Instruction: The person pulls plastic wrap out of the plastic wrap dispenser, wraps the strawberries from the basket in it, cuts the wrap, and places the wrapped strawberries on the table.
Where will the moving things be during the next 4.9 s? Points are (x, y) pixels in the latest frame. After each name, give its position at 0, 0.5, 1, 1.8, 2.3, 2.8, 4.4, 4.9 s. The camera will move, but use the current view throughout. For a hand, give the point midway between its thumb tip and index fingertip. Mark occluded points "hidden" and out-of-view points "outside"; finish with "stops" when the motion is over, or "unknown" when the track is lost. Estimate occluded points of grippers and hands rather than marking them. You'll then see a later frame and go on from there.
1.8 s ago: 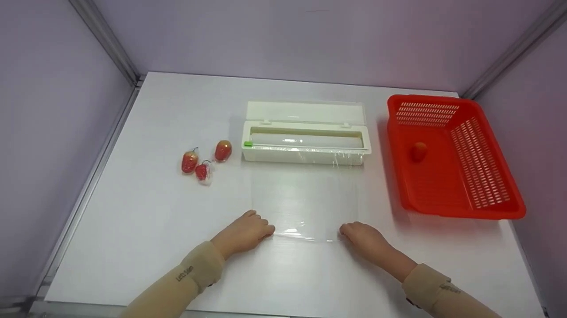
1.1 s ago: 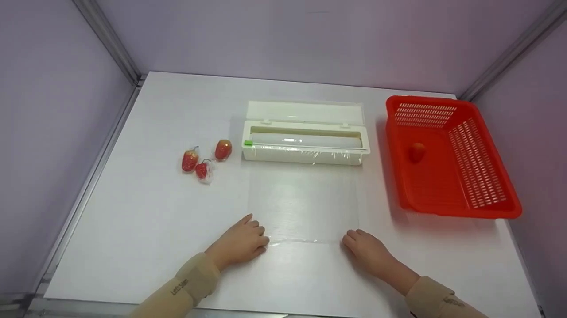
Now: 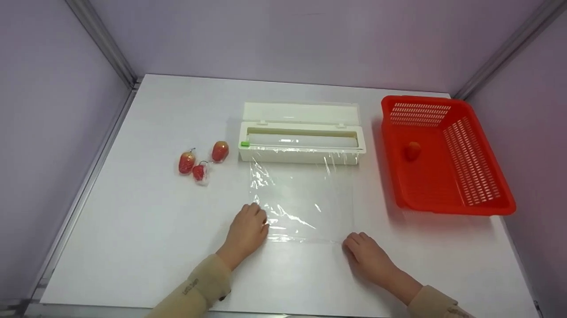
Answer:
left hand: (267, 222) (298, 217) unknown
right hand: (345, 248) (348, 250) (401, 183) (410, 146) (400, 155) (403, 150) unknown

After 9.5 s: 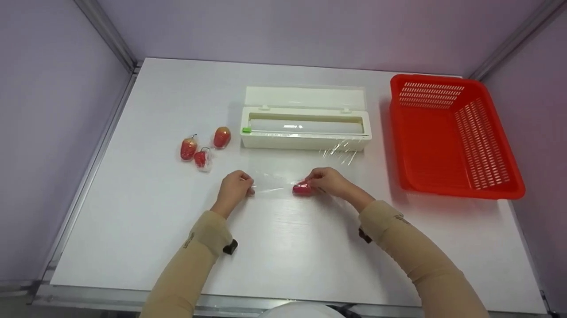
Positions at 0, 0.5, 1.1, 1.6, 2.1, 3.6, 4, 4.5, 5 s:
red and yellow strawberry: (303, 189) (302, 186) (307, 184) (310, 185) (309, 185) (306, 176) (304, 173) (306, 169) (308, 169)
left hand: (253, 178) (296, 183) (308, 185) (312, 185) (312, 184) (299, 172) (270, 169) (294, 163) (308, 167)
right hand: (307, 182) (307, 179) (325, 182) (350, 181) (356, 181) (309, 175) (308, 174) (309, 170) (342, 173)

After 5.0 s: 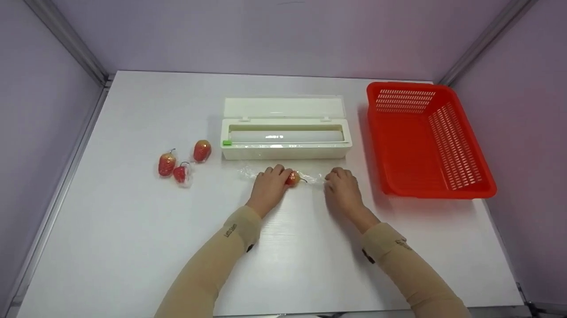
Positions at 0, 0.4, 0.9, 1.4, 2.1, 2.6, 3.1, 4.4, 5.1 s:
green sliding cutter tab: (227, 142) (227, 142) (227, 142) (227, 142) (227, 142) (227, 142) (227, 142) hidden (341, 140)
left hand: (291, 177) (289, 173) (288, 173) (287, 172) (246, 175) (232, 132) (236, 132) stops
right hand: (325, 181) (337, 174) (340, 169) (291, 170) (290, 173) (289, 174) (287, 167) (258, 143) (343, 140)

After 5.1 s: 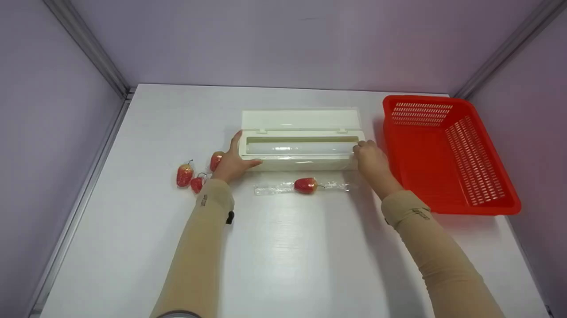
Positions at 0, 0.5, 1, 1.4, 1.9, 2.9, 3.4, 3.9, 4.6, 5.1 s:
red and yellow strawberry: (306, 185) (306, 185) (303, 185) (302, 183) (302, 185) (304, 197) (303, 194) (303, 180) (297, 191) (288, 201)
clear plastic wrap sheet: (306, 185) (306, 185) (302, 185) (301, 183) (301, 182) (304, 190) (304, 190) (302, 180) (298, 191) (290, 200)
left hand: (253, 144) (252, 145) (253, 144) (251, 144) (284, 173) (295, 190) (294, 185) (286, 183) (282, 183) (285, 197)
right hand: (360, 153) (359, 149) (309, 183) (306, 181) (306, 182) (309, 191) (302, 201) (303, 178) (299, 188) (292, 196)

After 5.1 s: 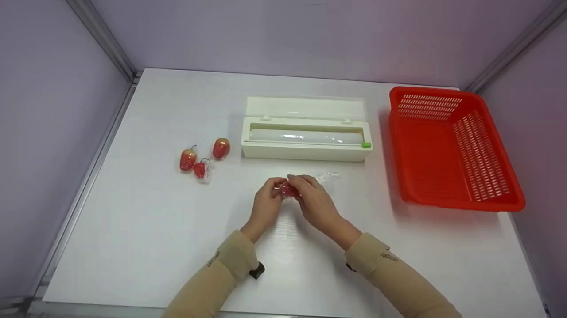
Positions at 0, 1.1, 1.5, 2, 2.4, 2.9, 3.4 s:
red and yellow strawberry: (289, 189) (294, 205) (296, 198) (284, 200) (249, 193) (229, 173) (233, 170)
clear plastic wrap sheet: (291, 188) (298, 200) (298, 195) (285, 197) (249, 191) (229, 172) (233, 169)
left hand: (286, 185) (293, 203) (294, 198) (280, 197) (248, 192) (232, 172) (235, 169)
right hand: (293, 184) (302, 181) (300, 182) (292, 181) (259, 190) (241, 168) (242, 164)

